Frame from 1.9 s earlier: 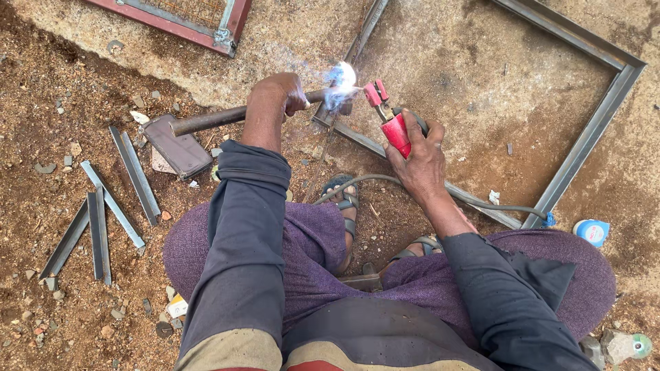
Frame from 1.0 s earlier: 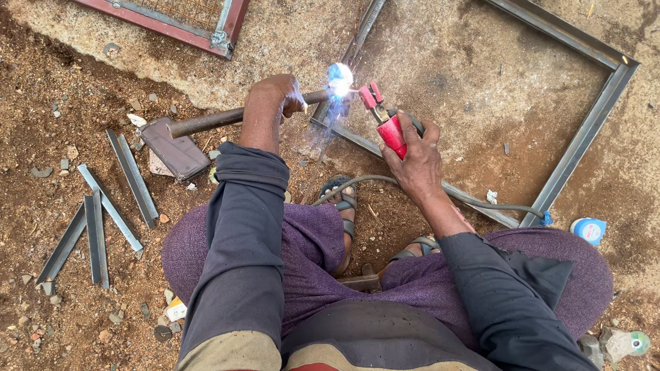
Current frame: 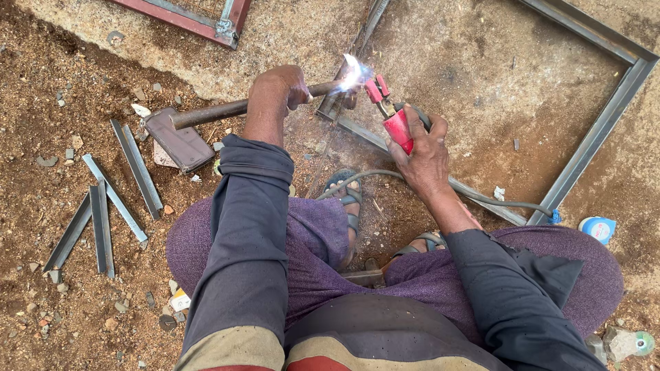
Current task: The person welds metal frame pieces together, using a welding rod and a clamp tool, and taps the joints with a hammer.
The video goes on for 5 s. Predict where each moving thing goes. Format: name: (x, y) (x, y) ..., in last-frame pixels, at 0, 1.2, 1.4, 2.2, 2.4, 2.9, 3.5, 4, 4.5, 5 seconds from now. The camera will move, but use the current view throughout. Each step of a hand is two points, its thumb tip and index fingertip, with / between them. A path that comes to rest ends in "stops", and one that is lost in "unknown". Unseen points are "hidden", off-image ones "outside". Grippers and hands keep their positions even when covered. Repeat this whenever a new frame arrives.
claw hammer with metal pipe handle: (238, 108) (229, 109) (236, 113) (240, 111) (239, 111) (239, 113) (239, 111) (229, 108) (220, 108) (223, 110)
red welding electrode holder: (392, 117) (394, 118) (394, 120) (392, 125) (391, 125) (391, 126) (390, 124) (394, 119) (405, 109) (388, 113)
left hand: (304, 108)/(293, 108) (307, 102)/(295, 106) (309, 112)/(294, 110) (311, 115)/(294, 111) (310, 115)/(294, 111) (305, 112)/(292, 113) (306, 112)/(292, 116) (315, 109)/(301, 112) (311, 92)/(294, 104) (307, 96)/(298, 105)
right hand: (390, 145)/(409, 106) (394, 144)/(412, 105) (391, 148)/(411, 108) (390, 152)/(408, 114) (389, 152)/(407, 114) (389, 152)/(406, 115) (390, 152)/(406, 114) (392, 146)/(414, 109) (399, 133)/(429, 94) (385, 140)/(405, 99)

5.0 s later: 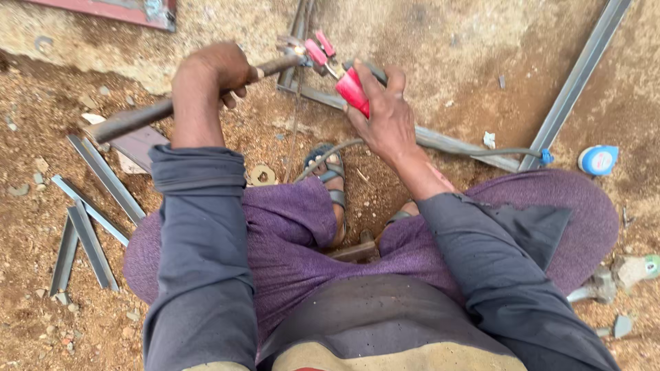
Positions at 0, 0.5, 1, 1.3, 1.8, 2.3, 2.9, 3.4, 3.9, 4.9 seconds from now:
claw hammer with metal pipe handle: (162, 109) (173, 115) (175, 114) (175, 113) (178, 115) (175, 114) (175, 115) (175, 115) (178, 115) (182, 109)
right hand: (348, 110)/(360, 60) (347, 118)/(358, 72) stops

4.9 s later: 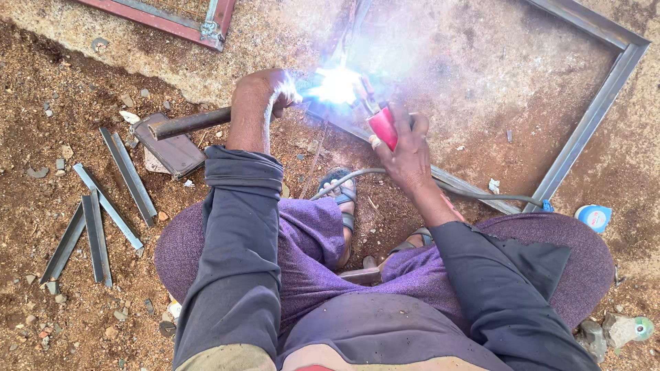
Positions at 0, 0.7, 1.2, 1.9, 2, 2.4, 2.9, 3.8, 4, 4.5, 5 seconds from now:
claw hammer with metal pipe handle: (222, 115) (216, 114) (226, 118) (231, 117) (231, 119) (234, 118) (234, 116) (236, 114) (237, 114) stops
red welding electrode holder: (378, 117) (383, 102) (372, 109) (373, 115) stops
left hand: (291, 102)/(287, 109) (298, 99)/(283, 104) (296, 112)/(285, 95) (294, 108)/(285, 106) (296, 110)/(287, 103) (295, 111)/(289, 103) (293, 109)/(288, 104) (297, 103)/(289, 104) (299, 105)/(291, 104) (299, 106)/(294, 105) (311, 100)/(295, 106)
right hand: (373, 142)/(393, 104) (379, 127)/(404, 89) (371, 134)/(391, 93) (367, 140)/(391, 104) stops

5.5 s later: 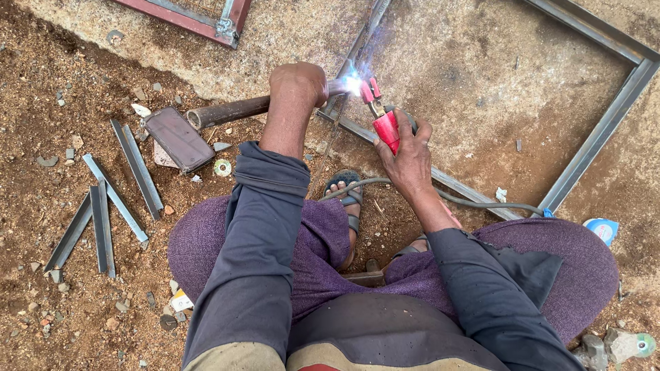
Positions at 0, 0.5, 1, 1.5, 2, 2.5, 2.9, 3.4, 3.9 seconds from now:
claw hammer with metal pipe handle: (259, 105) (265, 104) (263, 106) (265, 102) (268, 102) stops
red welding electrode holder: (383, 118) (391, 104) (377, 112) (377, 113) stops
right hand: (377, 144)/(400, 109) (384, 132)/(416, 97) (372, 136)/(396, 102) (371, 139)/(392, 105) stops

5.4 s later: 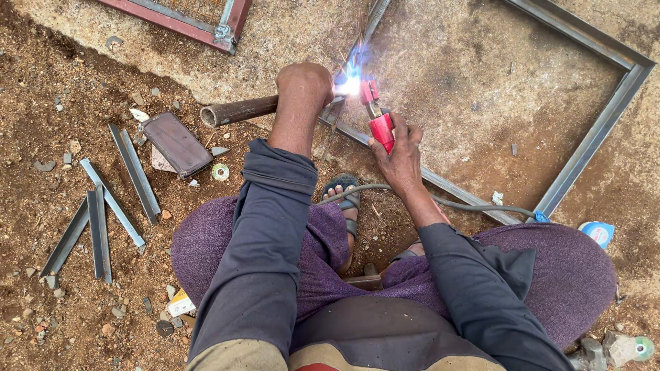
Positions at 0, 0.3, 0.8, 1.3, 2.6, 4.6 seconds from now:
claw hammer with metal pipe handle: (267, 105) (262, 107) (247, 86) (247, 88) (256, 92) (249, 80)
red welding electrode holder: (378, 120) (378, 122) (395, 107) (392, 104) (380, 110) (378, 104)
left hand: (319, 99)/(317, 96) (318, 94)/(316, 91) (319, 97)/(316, 92) (320, 81)/(315, 76) (313, 89)/(307, 88) (310, 76)/(309, 75)
right hand: (372, 143)/(394, 111) (373, 143)/(394, 113) (385, 126)/(415, 98) (384, 125)/(412, 95) (374, 133)/(397, 102) (371, 126)/(396, 96)

